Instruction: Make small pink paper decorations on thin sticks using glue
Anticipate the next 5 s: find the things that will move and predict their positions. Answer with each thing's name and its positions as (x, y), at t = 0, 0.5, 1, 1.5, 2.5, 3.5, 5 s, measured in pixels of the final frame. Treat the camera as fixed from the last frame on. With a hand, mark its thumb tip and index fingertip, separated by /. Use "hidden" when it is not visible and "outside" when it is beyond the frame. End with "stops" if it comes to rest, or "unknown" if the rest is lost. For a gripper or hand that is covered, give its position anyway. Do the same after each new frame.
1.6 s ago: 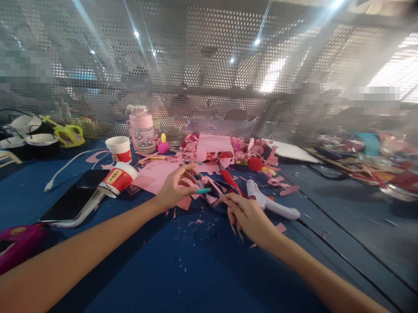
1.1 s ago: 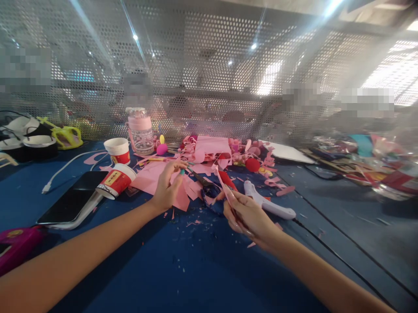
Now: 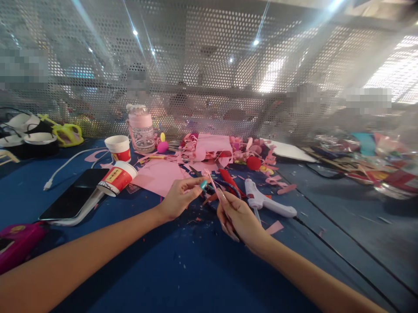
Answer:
left hand: (203, 186)/(211, 179) (201, 184)/(209, 178) (203, 184)/(208, 179) (201, 183)/(208, 177) (170, 157)/(170, 168) (202, 188)/(202, 163) (202, 191)/(204, 182)
right hand: (218, 193)/(219, 206) (219, 192)/(215, 202) (218, 193)/(218, 207) (218, 194)/(215, 204) (225, 188)/(220, 196) (229, 189)/(222, 196) (226, 200)/(213, 200)

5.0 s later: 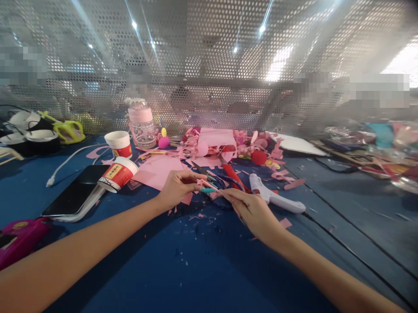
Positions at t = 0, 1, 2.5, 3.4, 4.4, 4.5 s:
thin pink paper-wrapped stick: (213, 187) (214, 186) (219, 183) (225, 180) (240, 175) (239, 175)
left hand: (205, 186)/(206, 177) (205, 187)/(206, 177) (204, 182)/(201, 157) (185, 160)/(179, 155) (190, 166)/(188, 152) (183, 160)/(186, 156)
right hand: (230, 196)/(216, 196) (231, 196)/(217, 195) (225, 186)/(222, 196) (228, 185)/(230, 193) (242, 180)/(247, 184) (242, 180)/(246, 184)

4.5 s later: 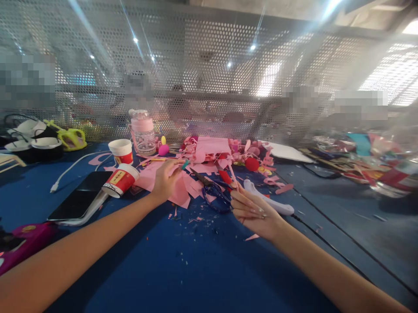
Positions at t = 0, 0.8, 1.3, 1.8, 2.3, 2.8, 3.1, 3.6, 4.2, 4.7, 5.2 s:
thin pink paper-wrapped stick: (233, 180) (221, 184) (211, 191) (208, 195) (208, 195) (212, 191) (209, 197) (209, 198) (210, 199) (210, 199) (214, 192)
left hand: (183, 166)/(185, 163) (199, 186)/(196, 162) (200, 187)/(195, 184) (199, 187)/(195, 186) (200, 188)/(195, 186) (201, 189)/(196, 167) (200, 190)/(203, 177) (199, 187)/(203, 182) (201, 192)/(200, 170) (197, 186)/(202, 178) (201, 190)/(189, 157)
right hand: (236, 185)/(239, 188) (225, 190)/(223, 198) (217, 195)/(217, 204) (214, 198)/(214, 207) (214, 198)/(214, 207) (218, 195)/(217, 206) (215, 201)/(215, 211) (215, 200)/(214, 211) (215, 200)/(216, 210) (215, 201)/(214, 210) (218, 194)/(217, 204)

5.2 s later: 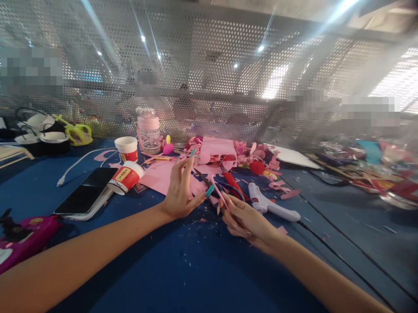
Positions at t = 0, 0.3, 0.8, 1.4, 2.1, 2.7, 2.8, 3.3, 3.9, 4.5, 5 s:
thin pink paper-wrapped stick: (220, 195) (218, 191) (213, 198) (212, 199) (213, 200) (212, 197) (211, 198) (212, 202) (213, 199) stops
left hand: (207, 192)/(196, 158) (221, 191)/(223, 188) (217, 182)/(218, 182) (214, 175)/(209, 182) (216, 182)/(210, 186) (214, 185)/(211, 188) (212, 185)/(209, 189) (212, 187)/(210, 191) (211, 185)/(208, 189) (214, 188)/(209, 193) (215, 188)/(211, 194)
right hand: (224, 197)/(223, 207) (221, 195)/(219, 204) (211, 205)/(208, 207) (208, 209)/(208, 209) (209, 209)/(208, 208) (210, 213)/(214, 214) (211, 213)/(214, 218) (220, 208)/(225, 223) (233, 197)/(229, 217) (216, 203)/(220, 218) (221, 202)/(223, 217)

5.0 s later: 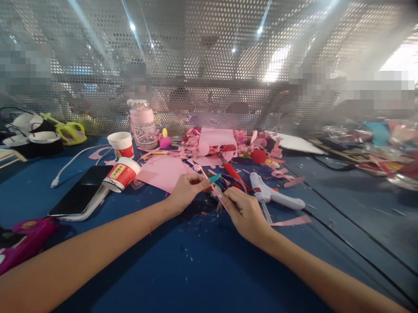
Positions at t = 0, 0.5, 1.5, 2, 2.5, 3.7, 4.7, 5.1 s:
thin pink paper-wrapped stick: (214, 189) (213, 186) (212, 185) (214, 183) (214, 184) (191, 170) (200, 169) (198, 168)
left hand: (215, 180)/(211, 187) (214, 180)/(212, 186) (212, 178)/(209, 182) (208, 174)/(204, 173) (207, 173)/(205, 176) (196, 159)/(195, 163) (204, 170)/(200, 172) (200, 169)/(197, 178)
right hand: (222, 194)/(224, 209) (225, 190)/(225, 207) (217, 196)/(223, 210) (221, 193)/(224, 210) (222, 195)/(225, 207) (224, 186)/(226, 197) (202, 179)/(203, 188) (200, 184)/(205, 193)

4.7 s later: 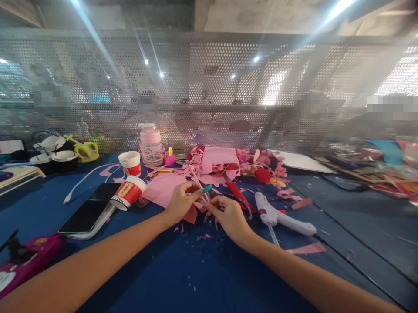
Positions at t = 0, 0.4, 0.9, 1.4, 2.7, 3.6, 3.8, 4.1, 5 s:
thin pink paper-wrapped stick: (202, 189) (200, 188) (200, 191) (204, 187) (197, 183) (201, 179) (201, 179) (199, 181) (197, 182)
left hand: (206, 190)/(202, 191) (202, 188)/(199, 197) (198, 190)/(197, 198) (193, 185)/(193, 193) (205, 189)/(199, 194) (205, 192)/(201, 199) (204, 192)/(201, 199) (200, 187)/(198, 194) (209, 197)/(200, 198)
right hand: (203, 199)/(205, 208) (201, 204)/(207, 214) (199, 204)/(206, 214) (201, 200)/(204, 212) (199, 205)/(203, 215) (199, 205)/(196, 219) (200, 204)/(197, 219) (199, 205)/(197, 220) (196, 211)/(199, 222)

